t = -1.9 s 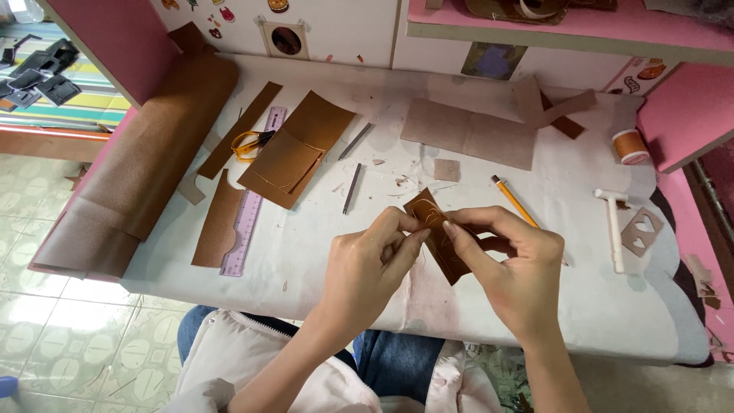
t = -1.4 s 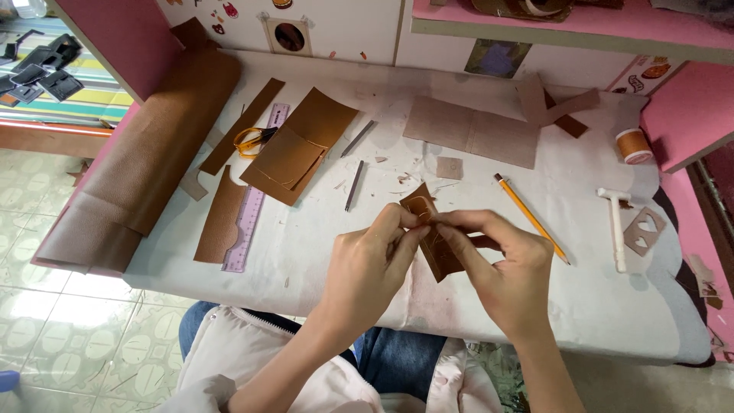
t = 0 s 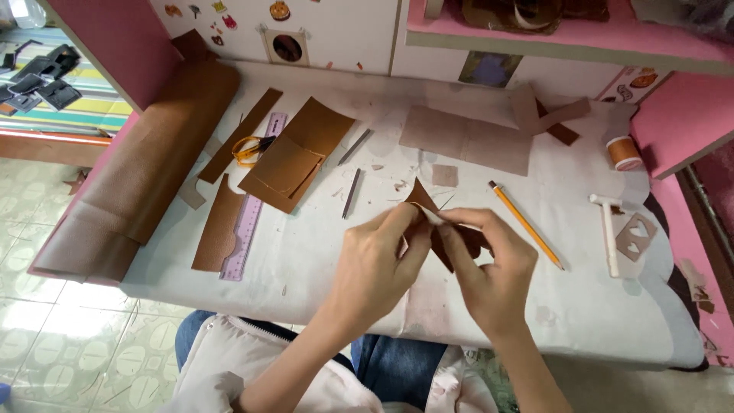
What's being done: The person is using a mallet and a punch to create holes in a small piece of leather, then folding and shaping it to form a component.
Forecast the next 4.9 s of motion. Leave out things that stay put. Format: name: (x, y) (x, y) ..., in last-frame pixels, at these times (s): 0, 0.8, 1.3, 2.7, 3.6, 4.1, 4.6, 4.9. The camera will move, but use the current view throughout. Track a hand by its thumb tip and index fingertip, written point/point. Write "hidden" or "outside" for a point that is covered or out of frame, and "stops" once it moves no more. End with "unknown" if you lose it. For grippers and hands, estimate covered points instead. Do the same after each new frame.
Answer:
small folded brown leather piece with stitching: (438, 226) (418, 160) (430, 154) (447, 163) (443, 152) stops
sewing needle with thread: hidden (383, 125) (311, 72) (440, 153) (429, 148) hidden hidden hidden
left hand: (422, 224)/(416, 235) (379, 115)/(395, 121) (306, 78)/(314, 85) (428, 155)/(440, 150) (427, 144)/(438, 143) (428, 145)/(437, 145) (431, 138)/(440, 138) (428, 140)/(437, 138)
right hand: (442, 221)/(442, 213) (418, 152)/(421, 149) (429, 145)/(430, 146) (448, 154)/(451, 157) (446, 144)/(443, 148) (446, 139)/(447, 143) (445, 141)/(447, 143) (445, 142)/(440, 146)

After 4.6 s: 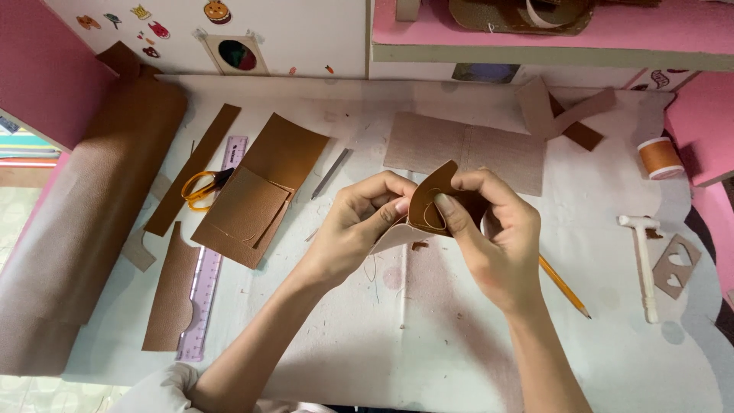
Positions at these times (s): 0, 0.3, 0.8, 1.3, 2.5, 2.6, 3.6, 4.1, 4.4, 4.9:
small folded brown leather piece with stitching: (429, 210) (434, 210) (439, 203) (437, 200) (424, 199) (425, 198) (446, 198) (430, 206) (434, 212) (472, 167)
sewing needle with thread: hidden hidden (421, 203) (419, 202) hidden hidden (477, 160) hidden hidden hidden
left hand: (417, 196)/(430, 194) (414, 199)/(426, 195) (417, 201)/(427, 195) (421, 200)/(434, 193) (385, 191)/(399, 176) (407, 203)/(412, 193) (377, 198)/(388, 177) (419, 201)/(420, 190) (418, 203)/(421, 205) (333, 153)/(346, 152)
right hand: (438, 199)/(441, 199) (437, 199)/(431, 202) (431, 197)/(421, 194) (438, 195)/(430, 195) (427, 192)/(426, 182) (423, 192)/(421, 179) (462, 169)/(460, 175) (413, 204)/(409, 195) (418, 207)/(409, 205) (477, 164)/(480, 160)

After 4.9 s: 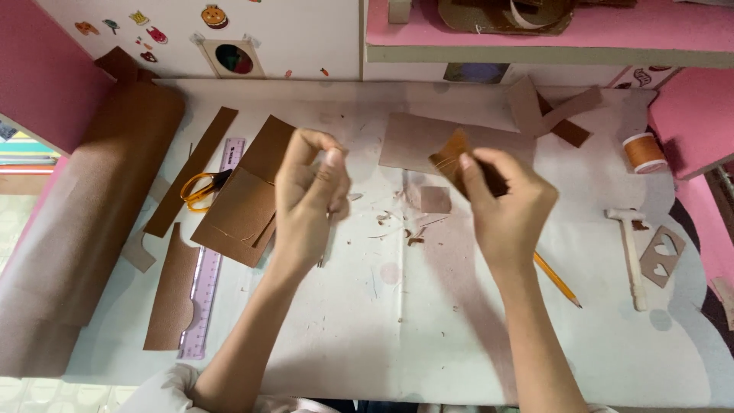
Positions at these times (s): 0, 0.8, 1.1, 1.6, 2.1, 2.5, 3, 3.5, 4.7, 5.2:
small folded brown leather piece with stitching: (462, 163) (415, 174) (408, 175) (398, 155) (411, 146) (435, 142) (437, 147) (432, 164) (405, 193) (399, 211)
sewing needle with thread: hidden (378, 166) (382, 166) (373, 185) (391, 186) hidden hidden hidden hidden (353, 167)
left hand: (328, 150)/(341, 150) (395, 208)/(399, 200) (398, 210)/(405, 196) (390, 192)/(392, 182) (387, 192)/(395, 184) (398, 196)/(393, 191) (408, 199)/(402, 200) (402, 195)/(396, 200) (397, 191)/(404, 190) (359, 163)/(368, 176)
right hand: (466, 160)/(470, 156) (428, 183)/(410, 209) (436, 177)/(422, 194) (428, 189)/(444, 174) (419, 184)/(449, 165) (440, 176)/(475, 161) (431, 181)/(469, 167) (425, 185)/(466, 153) (412, 216)/(404, 180) (409, 195)/(401, 197)

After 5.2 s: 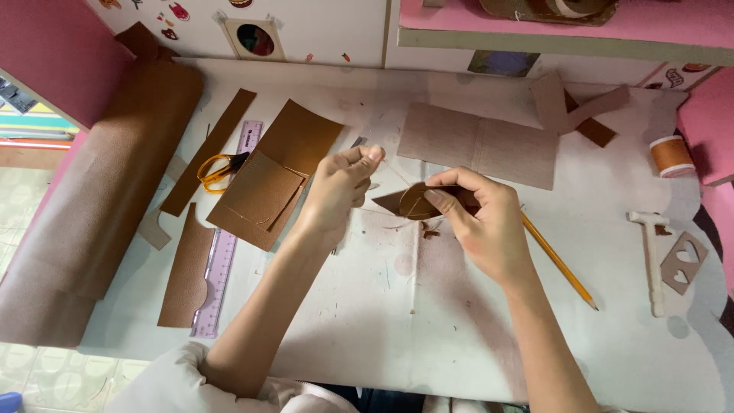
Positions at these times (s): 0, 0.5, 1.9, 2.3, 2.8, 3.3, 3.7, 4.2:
small folded brown leather piece with stitching: (420, 202) (429, 174) (442, 165) (434, 165) (427, 167) (418, 190) (403, 191) (422, 179)
sewing needle with thread: (374, 156) hidden (432, 175) (426, 175) (428, 162) (392, 153) (365, 147) (251, 101)
left hand: (380, 152)/(388, 166) (360, 150)/(384, 146) (419, 188)/(422, 185) (412, 189)/(416, 185) (411, 187)/(414, 180) (407, 177)/(418, 178) (352, 129)/(370, 135) (250, 94)/(264, 99)
right hand: (431, 186)/(423, 188) (438, 178)/(435, 175) (454, 165)/(449, 161) (449, 168)/(445, 159) (425, 181)/(416, 170) (431, 174)/(424, 171) (424, 181)/(419, 186) (447, 174)/(438, 167)

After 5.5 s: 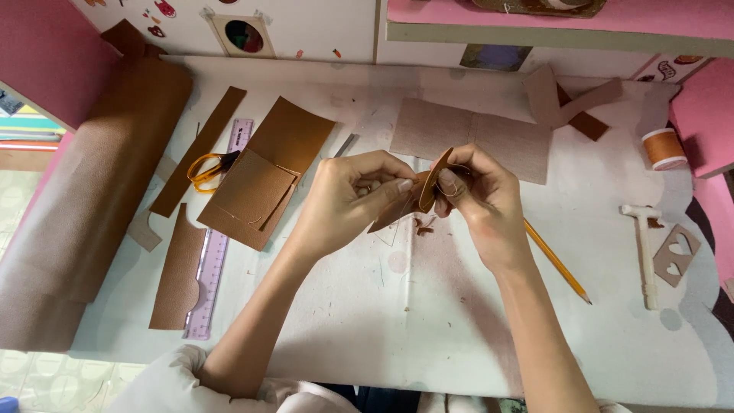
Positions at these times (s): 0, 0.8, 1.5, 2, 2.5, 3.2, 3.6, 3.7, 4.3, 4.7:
small folded brown leather piece with stitching: (422, 190) (422, 186) (415, 178) (424, 174) (447, 171) (431, 184) (431, 186) (433, 185) (424, 162) (415, 153)
sewing needle with thread: (413, 182) hidden hidden hidden (478, 154) (452, 160) (432, 165) (423, 164) (374, 157) (394, 159)
left hand: (411, 185)/(418, 180) (404, 182)/(417, 179) (395, 160)/(406, 132) (428, 179)/(423, 176) (363, 157)/(384, 147) (428, 182)/(428, 182) (427, 184)/(425, 189) (422, 179)/(429, 189) (390, 163)/(393, 161) (402, 181)/(405, 178)
right hand: (438, 170)/(433, 171) (438, 180)/(423, 168) (423, 182)/(422, 170) (423, 180)/(420, 170) (462, 172)/(455, 169) (423, 189)/(418, 179) (423, 186)/(419, 179) (425, 180)/(426, 173) (424, 187)/(426, 179) (411, 189)/(412, 186)

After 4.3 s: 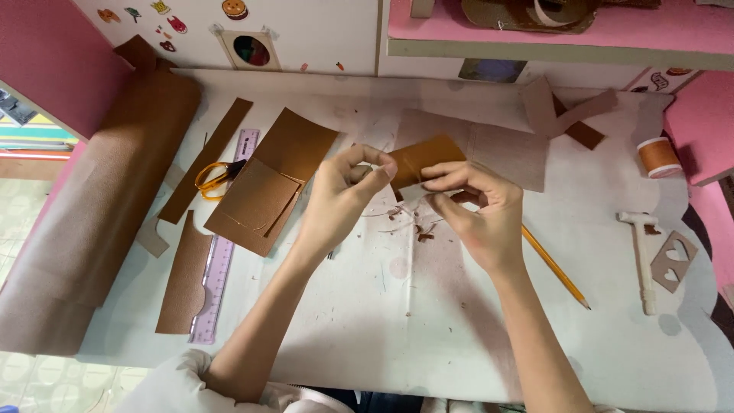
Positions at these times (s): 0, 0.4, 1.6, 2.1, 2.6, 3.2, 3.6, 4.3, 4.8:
small folded brown leather piece with stitching: (424, 170) (416, 161) (517, 142) (458, 148) (428, 164) (423, 178) (411, 191) (411, 198) (401, 198)
sewing needle with thread: (376, 165) (395, 167) (352, 160) (387, 167) (425, 175) (407, 173) hidden hidden hidden
left hand: (392, 171)/(395, 169) (404, 188)/(406, 185) (346, 163)/(369, 170) (404, 181)/(411, 174) (410, 189)/(414, 184) (406, 181)/(407, 183) (405, 178)/(414, 181) (408, 181)/(415, 185) (298, 120)/(310, 132)
right hand: (424, 194)/(426, 186) (412, 195)/(413, 193) (529, 145)/(528, 139) (477, 158)/(469, 150) (443, 168)/(439, 161) (424, 180)/(414, 165) (422, 181)/(416, 178) (411, 189)/(415, 185) (416, 191)/(413, 184)

